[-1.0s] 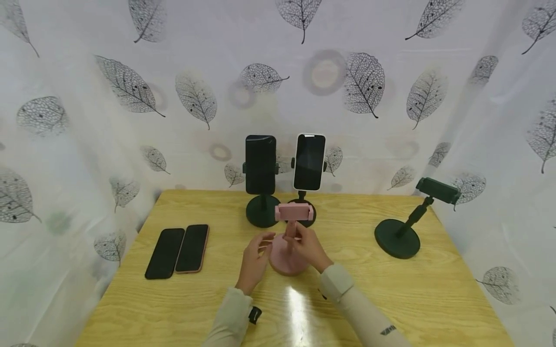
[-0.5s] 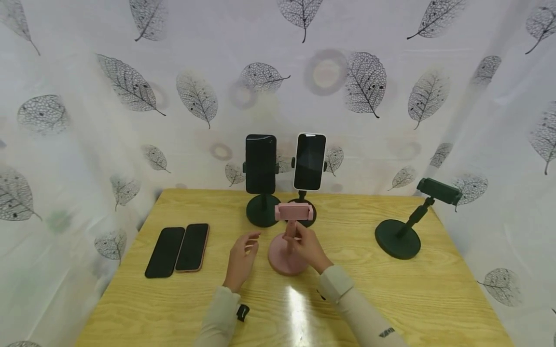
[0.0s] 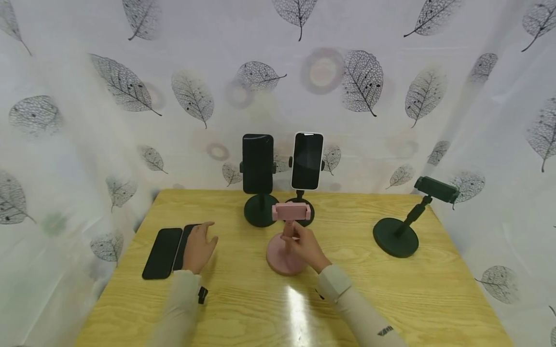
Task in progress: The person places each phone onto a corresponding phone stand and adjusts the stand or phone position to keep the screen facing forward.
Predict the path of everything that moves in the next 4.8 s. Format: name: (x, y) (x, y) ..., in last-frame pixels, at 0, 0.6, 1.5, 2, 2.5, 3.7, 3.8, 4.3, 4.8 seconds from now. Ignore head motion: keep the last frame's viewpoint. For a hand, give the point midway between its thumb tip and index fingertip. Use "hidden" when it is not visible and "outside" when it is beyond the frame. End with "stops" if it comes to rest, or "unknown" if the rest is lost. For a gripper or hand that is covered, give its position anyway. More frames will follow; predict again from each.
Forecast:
pink-cased phone: (186, 243) (194, 241) (193, 244) (193, 244) (192, 243) (196, 245) (196, 245) (202, 245) (216, 242)
left hand: (215, 230) (197, 239) (198, 240) (198, 240) (198, 240) (199, 237) (198, 238) (205, 229) (221, 229)
right hand: (283, 235) (282, 236) (302, 224) (283, 216) (280, 214) (304, 216) (308, 217) (310, 229) (308, 231)

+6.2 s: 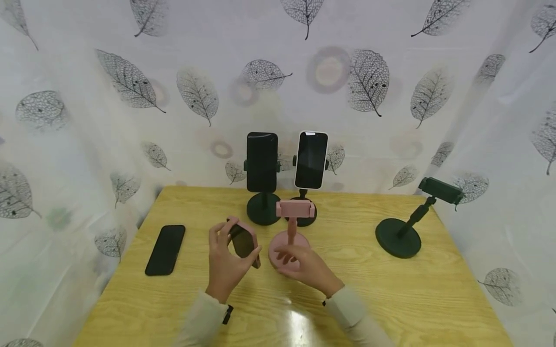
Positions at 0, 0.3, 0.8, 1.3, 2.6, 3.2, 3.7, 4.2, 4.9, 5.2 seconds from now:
pink-cased phone: (245, 243) (253, 246) (263, 248) (268, 247) (265, 245) (271, 239) (284, 229) (285, 219) (295, 213) (300, 211)
pink phone stand: (292, 234) (292, 234) (292, 234) (292, 234) (292, 234) (292, 234) (299, 252) (297, 254) (299, 257) (301, 258)
left hand: (248, 235) (256, 237) (269, 241) (272, 244) (274, 239) (280, 233) (294, 222) (296, 208) (306, 195) (311, 192)
right hand: (276, 262) (265, 268) (268, 272) (271, 271) (274, 271) (300, 226) (294, 226) (295, 228) (305, 218) (315, 212)

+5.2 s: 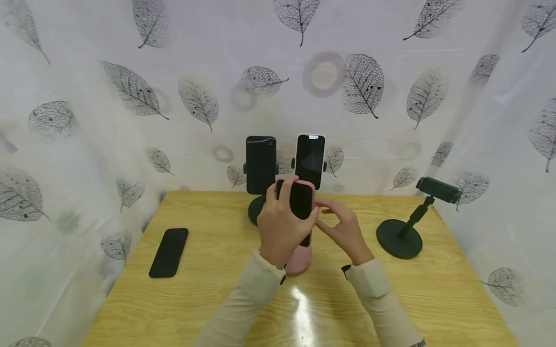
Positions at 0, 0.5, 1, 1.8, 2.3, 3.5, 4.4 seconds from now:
pink phone stand: (298, 257) (298, 255) (296, 254) (296, 253) (296, 252) (295, 251) (288, 247)
left hand: (307, 193) (307, 188) (305, 191) (303, 189) (303, 189) (304, 188) (281, 205)

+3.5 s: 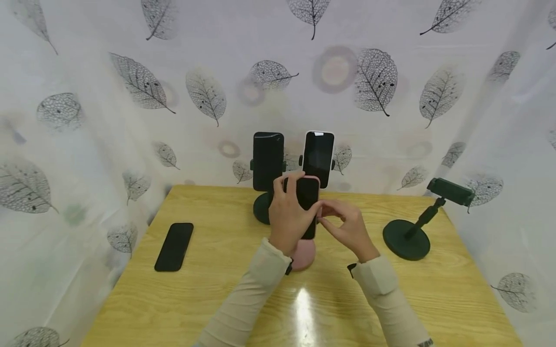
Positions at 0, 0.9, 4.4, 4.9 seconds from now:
left hand: (313, 187) (288, 204) (289, 237) (291, 241)

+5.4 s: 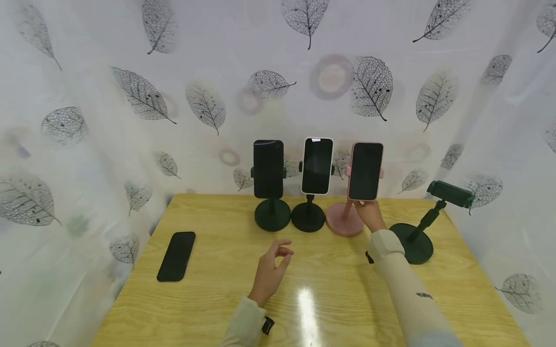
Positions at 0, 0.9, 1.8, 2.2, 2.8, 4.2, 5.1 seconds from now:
dark green phone stand: (428, 220) (428, 220) (405, 234) (365, 244) (312, 249) stops
left hand: (292, 249) (292, 252) (296, 255) (295, 257) (289, 248) (319, 217) (321, 217)
right hand: (357, 193) (432, 204) (403, 223) (361, 234) (308, 240) (308, 239) (307, 236)

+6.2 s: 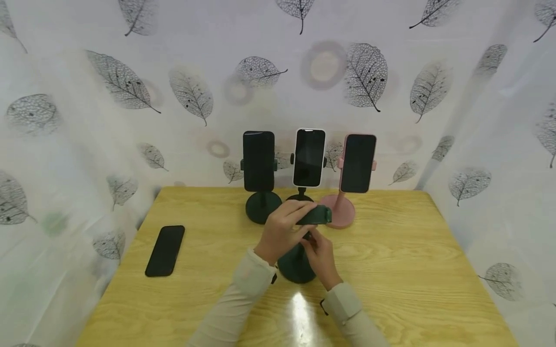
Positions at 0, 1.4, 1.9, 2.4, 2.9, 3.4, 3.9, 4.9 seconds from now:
left hand: (315, 214) (283, 221) (262, 231) (234, 239) (185, 235) (165, 237) (173, 239) (166, 246)
right hand: (301, 231) (296, 231) (303, 242) (291, 261) (284, 262) stops

